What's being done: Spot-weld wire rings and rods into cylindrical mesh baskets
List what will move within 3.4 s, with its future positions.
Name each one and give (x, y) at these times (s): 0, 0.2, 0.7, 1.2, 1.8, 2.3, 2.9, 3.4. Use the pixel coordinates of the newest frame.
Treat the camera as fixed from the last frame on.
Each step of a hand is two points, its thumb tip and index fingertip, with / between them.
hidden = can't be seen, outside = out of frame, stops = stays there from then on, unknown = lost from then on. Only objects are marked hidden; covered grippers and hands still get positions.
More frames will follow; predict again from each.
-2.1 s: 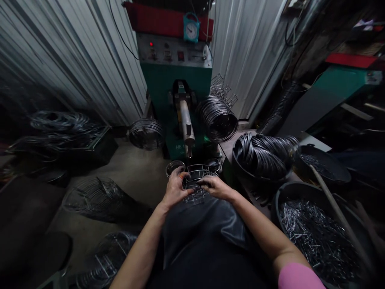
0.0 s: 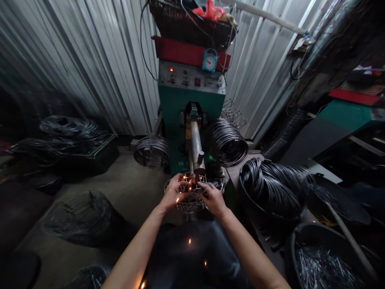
cylindrical wire mesh basket: (192, 193) (193, 191) (192, 187) (187, 186) (194, 213) (199, 206) (195, 202) (195, 197)
left hand: (191, 192)/(190, 186) (190, 193)/(190, 185) (190, 187)/(188, 180) (183, 196)/(170, 179) (187, 222)/(187, 197) unknown
right hand: (199, 193)/(197, 185) (206, 207)/(207, 203) (217, 217)/(216, 215) (219, 235)/(216, 234) (201, 219)/(200, 210) (200, 220)/(196, 210) (200, 209)/(193, 207) (198, 200)/(193, 198)

